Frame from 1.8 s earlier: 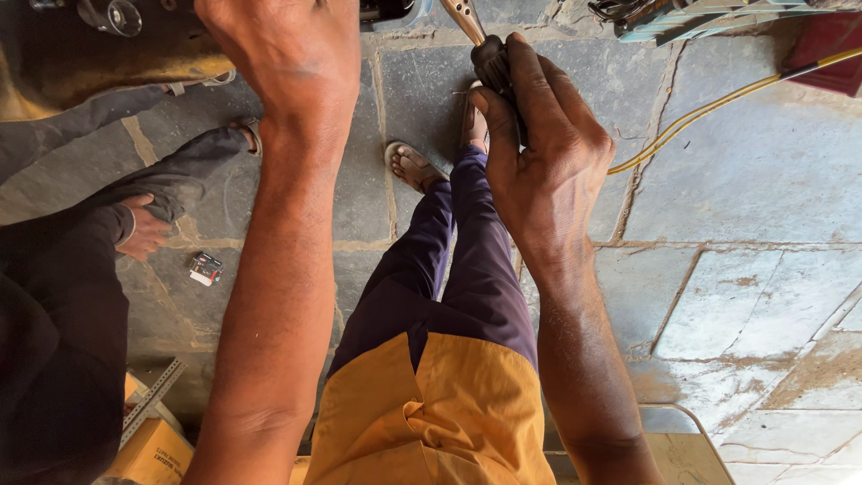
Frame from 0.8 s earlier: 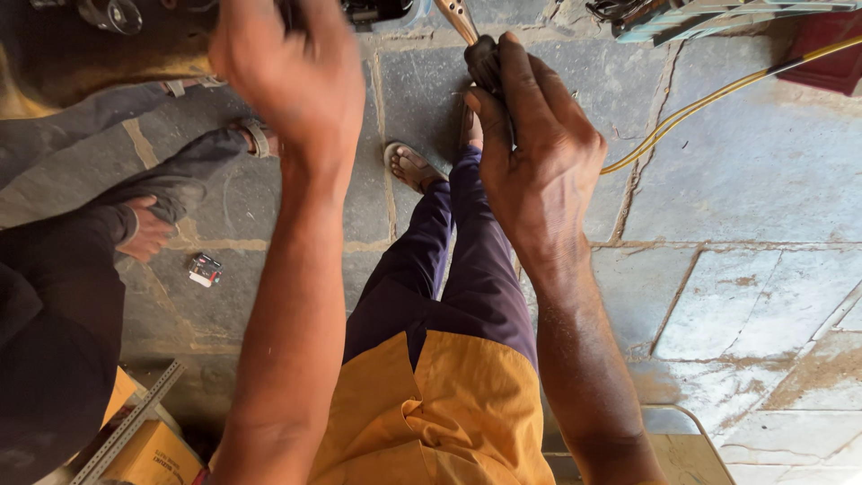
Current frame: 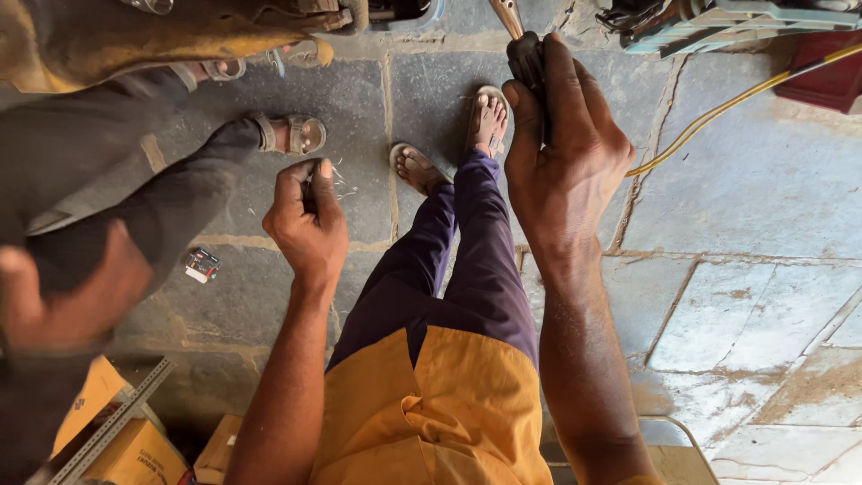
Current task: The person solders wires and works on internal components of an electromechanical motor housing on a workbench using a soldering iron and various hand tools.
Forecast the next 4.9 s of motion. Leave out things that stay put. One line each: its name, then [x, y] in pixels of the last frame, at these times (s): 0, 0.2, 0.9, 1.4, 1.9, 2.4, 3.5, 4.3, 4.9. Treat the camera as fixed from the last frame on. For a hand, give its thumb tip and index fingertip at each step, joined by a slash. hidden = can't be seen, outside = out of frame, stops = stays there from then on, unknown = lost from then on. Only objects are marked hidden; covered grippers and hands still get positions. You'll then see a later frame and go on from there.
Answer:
soldering iron with black handle and yellow cord: [521, 44] [511, 47] [499, 25] outside hidden hidden hidden hidden hidden
small round black component: [308, 193] [308, 196] [317, 199] [318, 200] [261, 184] outside outside hidden hidden
left hand: [326, 166]/[321, 167] [326, 169]/[322, 171] [335, 171]/[332, 172] [333, 173]/[331, 172] [303, 166]/[270, 187] outside outside unknown
right hand: [518, 82]/[553, 42] [511, 82]/[547, 38] [514, 71]/[548, 25] [500, 63]/[539, 13] [639, 12]/outside unknown

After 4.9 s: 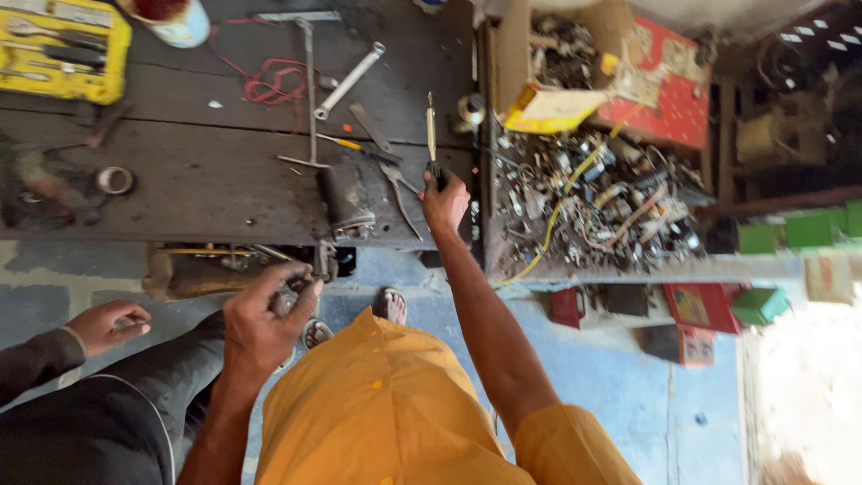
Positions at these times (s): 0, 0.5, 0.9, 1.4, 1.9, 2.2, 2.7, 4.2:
soldering iron with black handle and yellow cord: [432, 162] [404, 138] [391, 186] stops
flat metal file: [369, 127] [369, 127] [345, 118] [264, 84] outside [78, 321] [3, 427] hidden
small round black component: [292, 288] [285, 272] [290, 266] [213, 291] [255, 255] [266, 252] [262, 262] [237, 271]
left hand: [318, 286]/[303, 267] [313, 269]/[297, 255] [328, 272]/[295, 252] [243, 280]/[216, 273] [267, 248]/[251, 239] [280, 249]/[260, 234] [280, 256]/[254, 236] [264, 266]/[246, 247]
right hand: [428, 173]/[438, 172] [411, 169]/[427, 161] [363, 150]/[373, 136] [341, 114]/[346, 114] [299, 269]/[290, 237] [316, 285]/[313, 261] [324, 301]/[309, 268] [321, 325]/[306, 306]

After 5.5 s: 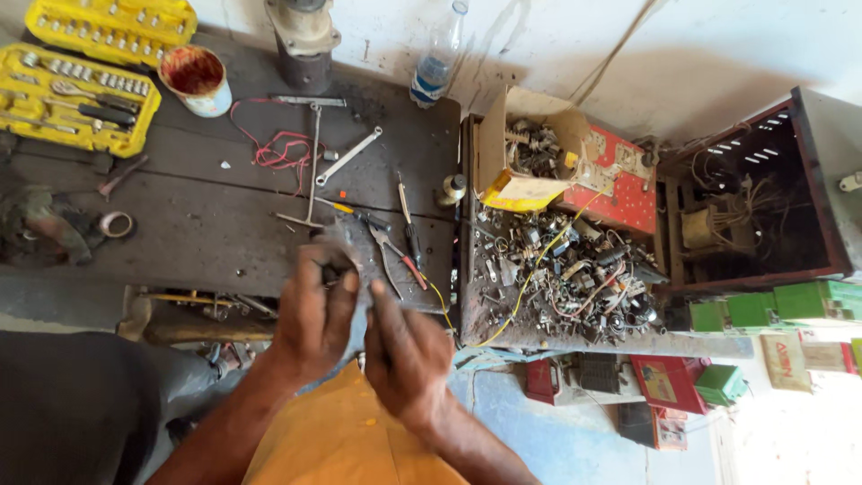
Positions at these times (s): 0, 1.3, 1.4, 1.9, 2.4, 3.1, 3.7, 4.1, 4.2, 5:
flat metal file: [350, 251] [353, 240] [351, 265] [354, 268] [355, 261] [355, 254] [347, 278] [381, 239] [425, 232] [429, 229]
small round black component: [333, 272] [336, 256] [325, 260] [330, 265] [331, 268] [328, 267] [313, 251] [357, 266] [356, 264] [364, 273]
left hand: [343, 269]/[338, 252] [347, 270]/[348, 252] [341, 263]/[344, 244] [348, 263]/[349, 251] [351, 268]/[351, 254] [342, 265]/[344, 249] [335, 254]/[336, 244] [371, 269]/[373, 257] [374, 271]/[375, 261] [380, 283]/[374, 267]
right hand: [375, 312]/[380, 280] [376, 319]/[379, 289] [377, 318]/[377, 286] [383, 318]/[379, 287] [381, 317]/[379, 290] [372, 318]/[371, 288] [365, 331]/[376, 298] [400, 293]/[409, 263] [429, 285]/[458, 244] [396, 286]/[407, 269]

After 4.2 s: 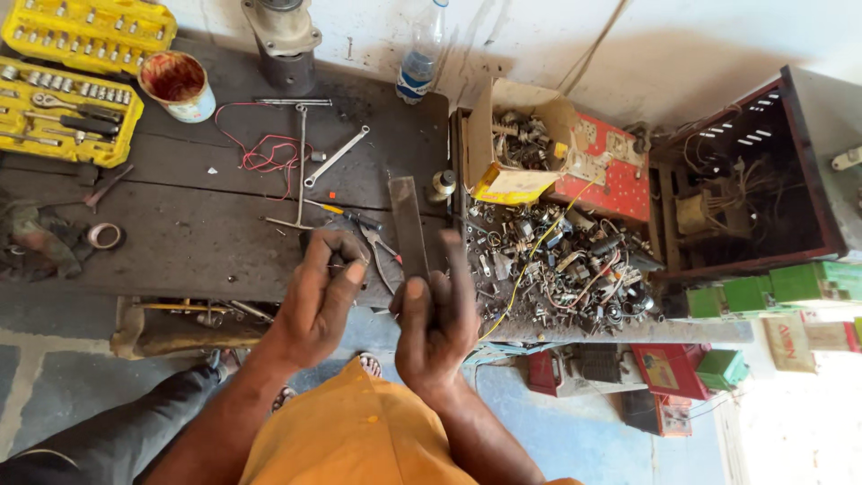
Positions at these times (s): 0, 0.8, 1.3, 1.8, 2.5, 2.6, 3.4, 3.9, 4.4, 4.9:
flat metal file: [408, 229] [414, 224] [349, 255] [347, 261] [347, 253] [344, 255] [370, 224] [411, 235] [412, 234] [404, 260]
small round black component: [339, 263] [348, 272] [326, 252] [321, 250] [326, 254] [328, 264] [355, 282] [370, 278] [378, 282] [356, 259]
left hand: [358, 269]/[359, 260] [364, 282]/[358, 265] [348, 262]/[347, 239] [347, 254]/[346, 240] [356, 263]/[360, 236] [352, 262]/[355, 242] [377, 281]/[371, 267] [384, 285]/[390, 282] [397, 292]/[391, 275] [371, 258]/[375, 258]
right hand: [413, 282]/[442, 239] [381, 284]/[391, 267] [374, 309]/[383, 280] [383, 314]/[385, 278] [387, 318]/[388, 281] [391, 319]/[389, 281] [413, 290]/[419, 258] [401, 296]/[406, 278] [408, 284]/[415, 284] [417, 307]/[440, 277]

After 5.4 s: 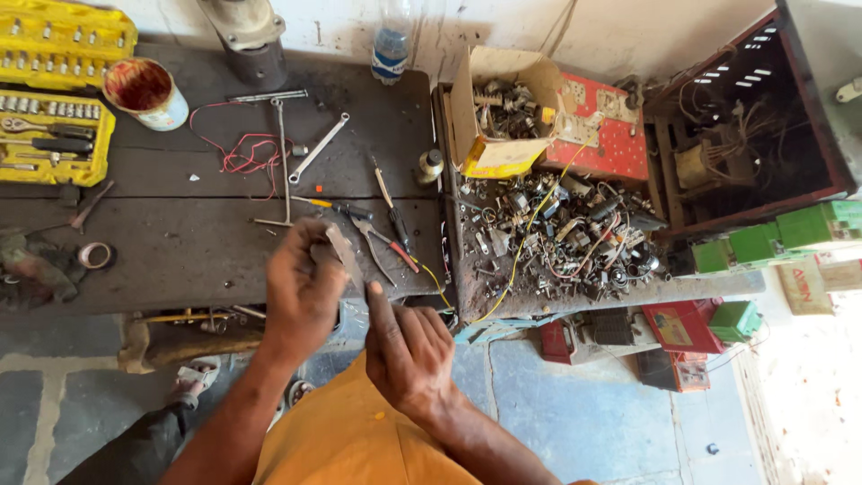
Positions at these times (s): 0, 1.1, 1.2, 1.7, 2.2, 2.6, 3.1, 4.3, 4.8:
soldering iron with black handle and yellow cord: [391, 207] [391, 207] [391, 207] [391, 207] [391, 207] [391, 207] [391, 207] hidden [412, 275]
flat metal file: [346, 259] [351, 235] [342, 231] stops
small round black component: [321, 253] [279, 304] [294, 300] [374, 300] [359, 262] [381, 272] [373, 316] hidden hidden
thin piece of solder wire: hidden hidden hidden hidden [308, 365] [329, 319] [366, 314] [345, 306] [342, 297]
left hand: [341, 246]/[343, 239] [290, 304]/[293, 306] [308, 304]/[310, 300] [338, 301]/[325, 290] [302, 358]/[311, 350] [330, 319]/[342, 313] [360, 302]/[373, 295] [345, 309]/[340, 308] [343, 300]/[338, 302]
right hand: [384, 306]/[379, 269] [353, 253]/[361, 219] [337, 280]/[340, 245] [370, 300]/[369, 295] [352, 259]/[356, 254] [367, 270]/[371, 265] [369, 317]/[369, 307] unknown

